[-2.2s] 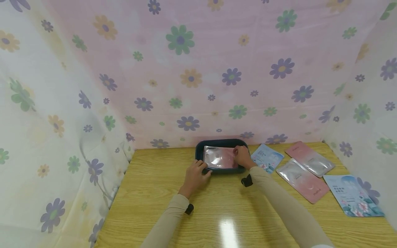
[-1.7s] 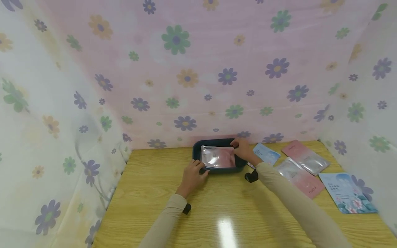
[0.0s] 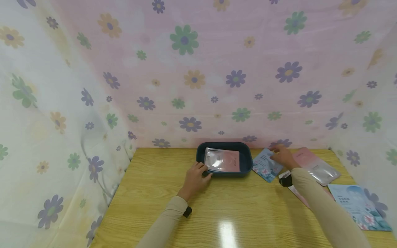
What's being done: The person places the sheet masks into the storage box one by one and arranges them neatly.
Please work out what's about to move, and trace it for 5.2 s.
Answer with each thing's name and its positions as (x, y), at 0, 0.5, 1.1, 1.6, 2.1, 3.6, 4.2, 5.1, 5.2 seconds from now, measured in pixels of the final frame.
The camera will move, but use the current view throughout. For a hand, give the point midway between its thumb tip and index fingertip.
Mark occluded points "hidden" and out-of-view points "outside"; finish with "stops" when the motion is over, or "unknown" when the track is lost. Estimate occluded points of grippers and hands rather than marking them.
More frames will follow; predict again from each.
blue floral sheet mask packet: (268, 165) (267, 165) (268, 166) (270, 163) (277, 165) (276, 158) (263, 159) (240, 158) (237, 158)
right hand: (274, 153) (276, 156) (277, 158) (282, 153) (292, 160) (296, 154) (282, 155) (257, 155) (255, 155)

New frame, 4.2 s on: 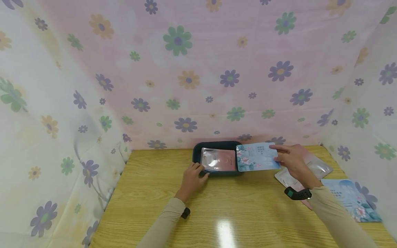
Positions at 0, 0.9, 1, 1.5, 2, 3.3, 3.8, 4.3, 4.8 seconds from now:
blue floral sheet mask packet: (258, 157) (236, 157) (233, 157) (221, 158) (217, 161) stops
right hand: (277, 152) (253, 154) (250, 154) (238, 155) (234, 158) (238, 157) (254, 161) (275, 168) (296, 173)

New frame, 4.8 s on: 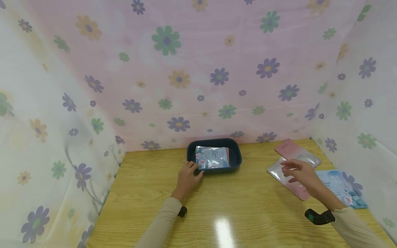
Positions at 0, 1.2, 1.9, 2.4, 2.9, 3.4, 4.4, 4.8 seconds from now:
pink and silver sheet mask packet: (290, 179) (290, 179) (290, 176) (290, 177) (289, 174) (289, 172) (275, 160) (265, 155)

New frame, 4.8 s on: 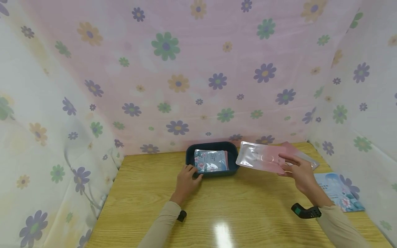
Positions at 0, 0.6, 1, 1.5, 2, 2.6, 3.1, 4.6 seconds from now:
pink and silver sheet mask packet: (262, 157) (244, 154) (237, 152) (229, 154) (224, 154) (219, 154) (213, 155) (209, 161)
right hand: (285, 160) (266, 155) (259, 153) (250, 153) (244, 153) (239, 153) (233, 153) (227, 156)

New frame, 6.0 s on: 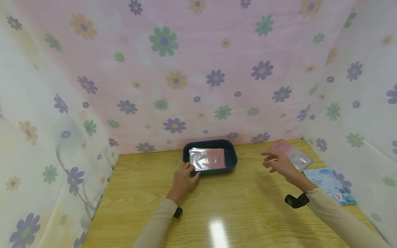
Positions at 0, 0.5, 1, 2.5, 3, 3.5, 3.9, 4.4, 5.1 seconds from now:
blue floral sheet mask packet: (330, 185) (330, 185) (330, 185) hidden (325, 182) (327, 184) (328, 187) (328, 184) (302, 172)
right hand: (266, 158) (292, 167) (319, 177) unknown

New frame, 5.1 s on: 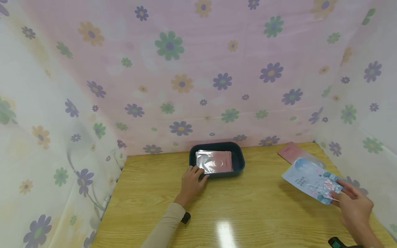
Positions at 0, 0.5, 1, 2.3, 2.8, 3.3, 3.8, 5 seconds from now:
blue floral sheet mask packet: (313, 180) (292, 175) (279, 170) (247, 161) (233, 157) (223, 155) (217, 158) (214, 162)
right hand: (340, 185) (315, 176) (302, 169) (268, 159) (253, 154) (242, 152) (234, 152) (231, 156)

